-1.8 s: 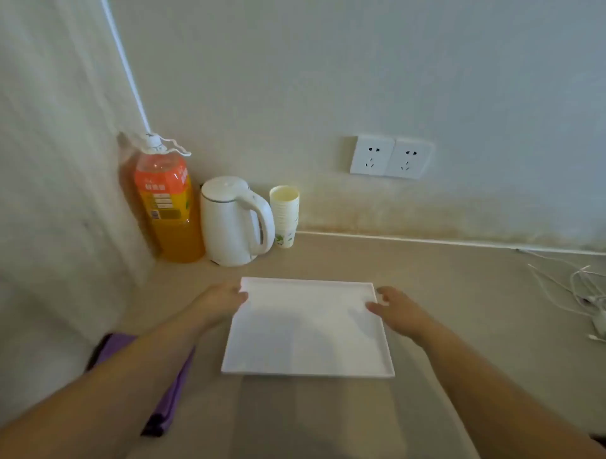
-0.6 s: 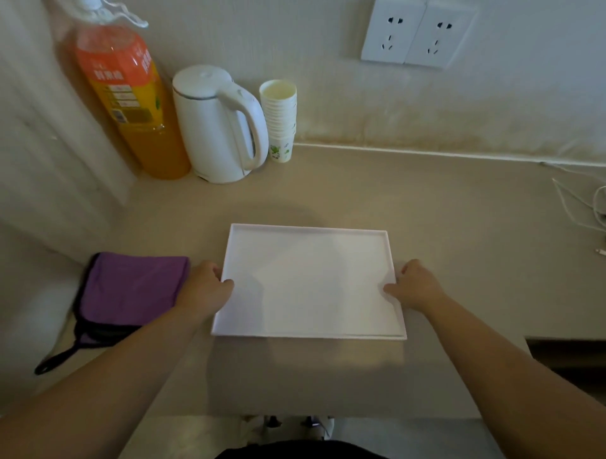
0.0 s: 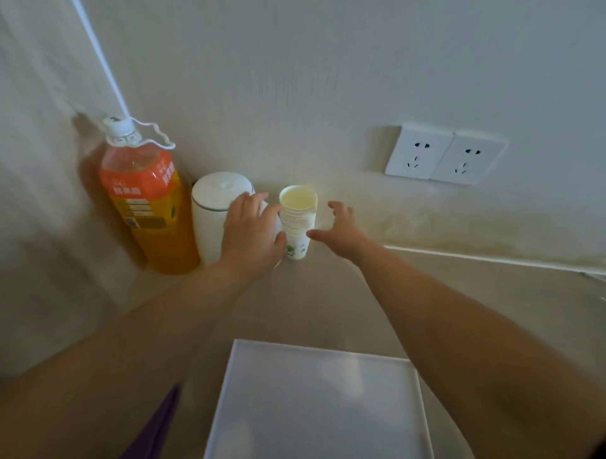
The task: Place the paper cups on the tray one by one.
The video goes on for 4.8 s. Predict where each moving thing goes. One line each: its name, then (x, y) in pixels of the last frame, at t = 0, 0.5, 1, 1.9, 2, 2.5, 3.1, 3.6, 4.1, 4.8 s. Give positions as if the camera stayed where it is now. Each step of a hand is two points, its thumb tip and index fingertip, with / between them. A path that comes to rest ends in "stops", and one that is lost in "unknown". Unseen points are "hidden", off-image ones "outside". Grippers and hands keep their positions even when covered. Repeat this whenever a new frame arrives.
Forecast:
stack of paper cups: (297, 221) (300, 223) (327, 264) (270, 310) (268, 314) (172, 289) (141, 349) (155, 348) (244, 334) (187, 315)
paper cup with green print: hidden hidden hidden hidden hidden (317, 394) (258, 349) (259, 351) (256, 370) (256, 370)
left hand: (281, 231)/(275, 206) (275, 230)/(279, 219) (351, 280)/(332, 221) (309, 359)/(278, 283) (304, 351)/(274, 291) (199, 307)/(166, 254) (161, 379)/(142, 321) (177, 376)/(152, 316) (268, 372)/(247, 306) (196, 316)/(191, 301)
right hand: (306, 232)/(330, 201) (286, 219)/(307, 184) (310, 253)/(336, 186) (261, 391)/(285, 322) (262, 397)/(288, 328) (289, 413)/(321, 352) (229, 379)/(263, 331) (248, 387)/(270, 338) (237, 410)/(262, 332) (311, 388)/(332, 351)

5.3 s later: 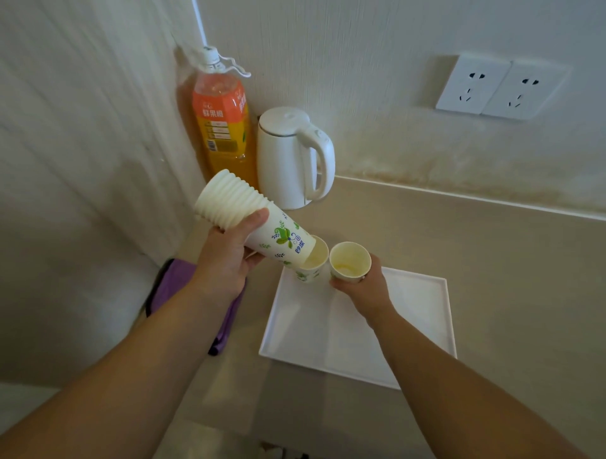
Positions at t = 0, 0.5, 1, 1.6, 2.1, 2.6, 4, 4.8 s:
stack of paper cups: (255, 219) (271, 220) (342, 222) (319, 209) (308, 221) (314, 226) (363, 221) (353, 230)
paper cup with green print: hidden hidden hidden (419, 278) (395, 275) stops
paper cup with green print: hidden hidden hidden hidden hidden hidden (481, 286) (444, 288)
left hand: (266, 214)/(254, 204) (286, 218)/(270, 203) (369, 232)/(352, 198) (328, 199)/(320, 202) (317, 215)/(307, 214) (323, 221)/(311, 216) (369, 211)/(363, 213) (363, 223)/(351, 220)
right hand: (330, 284)/(353, 256) (340, 292)/(365, 257) (332, 264)/(352, 219) (398, 288)/(417, 262) (373, 294)/(399, 266) (376, 295)/(399, 264) (460, 294)/(479, 273) (423, 304)/(449, 271)

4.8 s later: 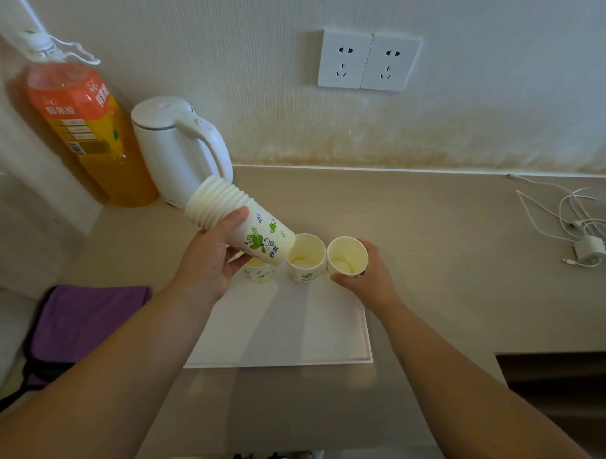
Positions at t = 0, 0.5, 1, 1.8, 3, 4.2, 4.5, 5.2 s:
stack of paper cups: (241, 220) (236, 223) (242, 241) (100, 238) (159, 254) (141, 239) (143, 242) (211, 251)
paper cup with green print: hidden hidden hidden (225, 301) (192, 307) stops
left hand: (246, 211)/(239, 210) (242, 215)/(235, 211) (260, 252)/(247, 221) (98, 224)/(90, 231) (166, 254)/(168, 229) (132, 223)/(128, 229) (135, 226)/(132, 230) (220, 249)/(215, 225)
right hand: (331, 278)/(350, 243) (334, 277)/(374, 236) (233, 286)/(258, 231) (213, 320)/(224, 287) (170, 280)/(204, 227) (235, 319)/(259, 277) (231, 328)/(257, 281) (220, 286)/(247, 235)

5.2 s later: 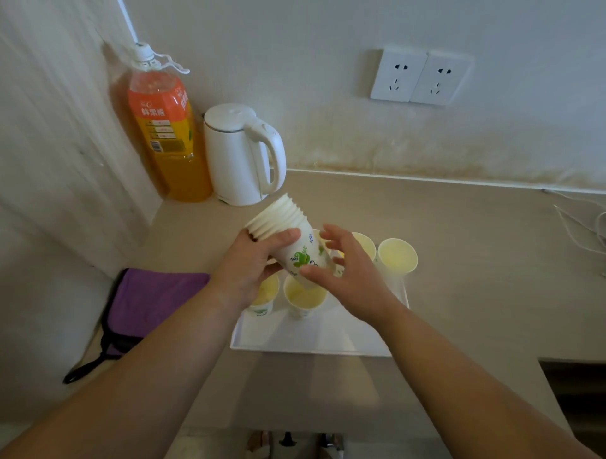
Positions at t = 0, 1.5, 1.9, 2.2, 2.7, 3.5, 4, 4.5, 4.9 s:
stack of paper cups: (292, 238) (287, 224) (301, 230) (306, 234) (348, 242) (339, 223) (341, 228) (347, 234) (349, 215)
paper cup with green print: hidden hidden hidden hidden hidden (420, 288) (405, 302) stops
left hand: (305, 236)/(292, 217) (283, 212)/(272, 213) (297, 218)/(286, 217) (307, 222)/(291, 219) (372, 249)/(336, 221) (327, 206)/(323, 210) (329, 213)/(321, 217) (336, 220)/(326, 223) (351, 208)/(324, 190)
right hand: (299, 270)/(318, 227) (339, 320)/(361, 282) (330, 318)/(353, 283) (347, 329)/(366, 278) (334, 269)/(350, 223) (400, 306)/(424, 270) (390, 325)/(415, 285) (387, 337)/(415, 278) (351, 246)/(372, 195)

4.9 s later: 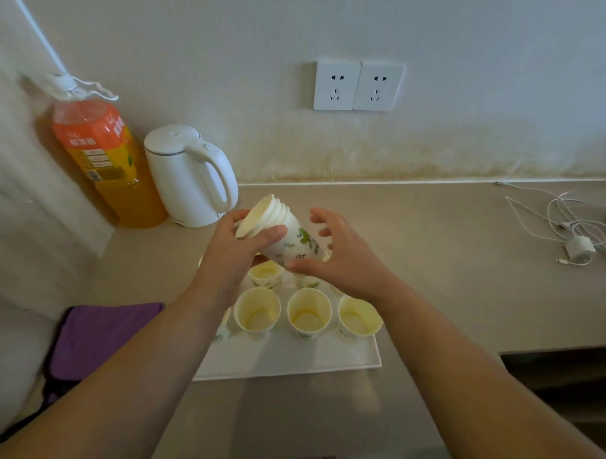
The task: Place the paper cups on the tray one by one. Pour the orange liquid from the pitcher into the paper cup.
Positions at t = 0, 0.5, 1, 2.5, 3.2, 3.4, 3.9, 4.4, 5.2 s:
stack of paper cups: (281, 233) (268, 177) (256, 172) (236, 162) (246, 176) (247, 176) (240, 173) stops
white electric kettle: (188, 176) (188, 176) (188, 176) (184, 168) (186, 170) (184, 169) (184, 176) (177, 192) (105, 210)
left hand: (281, 226)/(258, 208) (188, 197)/(187, 195) (212, 257)/(191, 235) (215, 168)/(220, 172) (222, 165)/(217, 167) (220, 167)/(215, 167) (194, 183)/(194, 178) (158, 189)/(148, 194) (44, 164)/(12, 157)
right hand: (285, 265)/(307, 209) (254, 198)/(258, 178) (243, 189)/(259, 171) (220, 169)/(216, 174) (236, 190)/(256, 171) (242, 190)/(255, 169) (243, 177)/(250, 156) (203, 180)/(190, 148) (163, 143)/(125, 133)

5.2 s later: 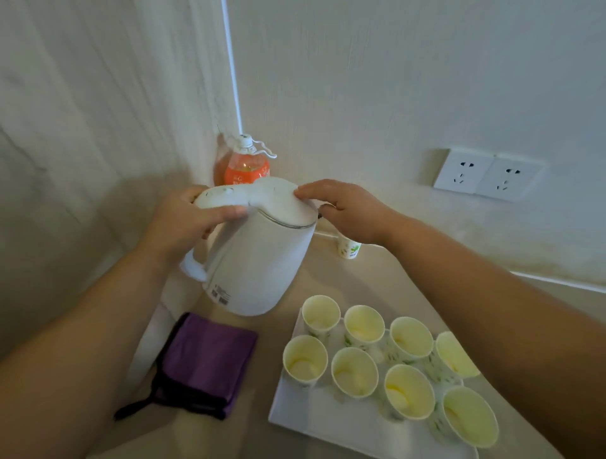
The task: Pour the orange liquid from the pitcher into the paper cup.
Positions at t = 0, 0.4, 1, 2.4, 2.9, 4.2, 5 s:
white electric kettle: (258, 246) (239, 292) (240, 304) (238, 299) stops
left hand: (245, 208)/(228, 199) (238, 249)/(227, 235) (258, 259)/(244, 255) (263, 256)/(247, 253) stops
right hand: (324, 205)/(296, 191) (319, 243)/(294, 233) (326, 272)/(302, 259) (316, 269)/(300, 259) stops

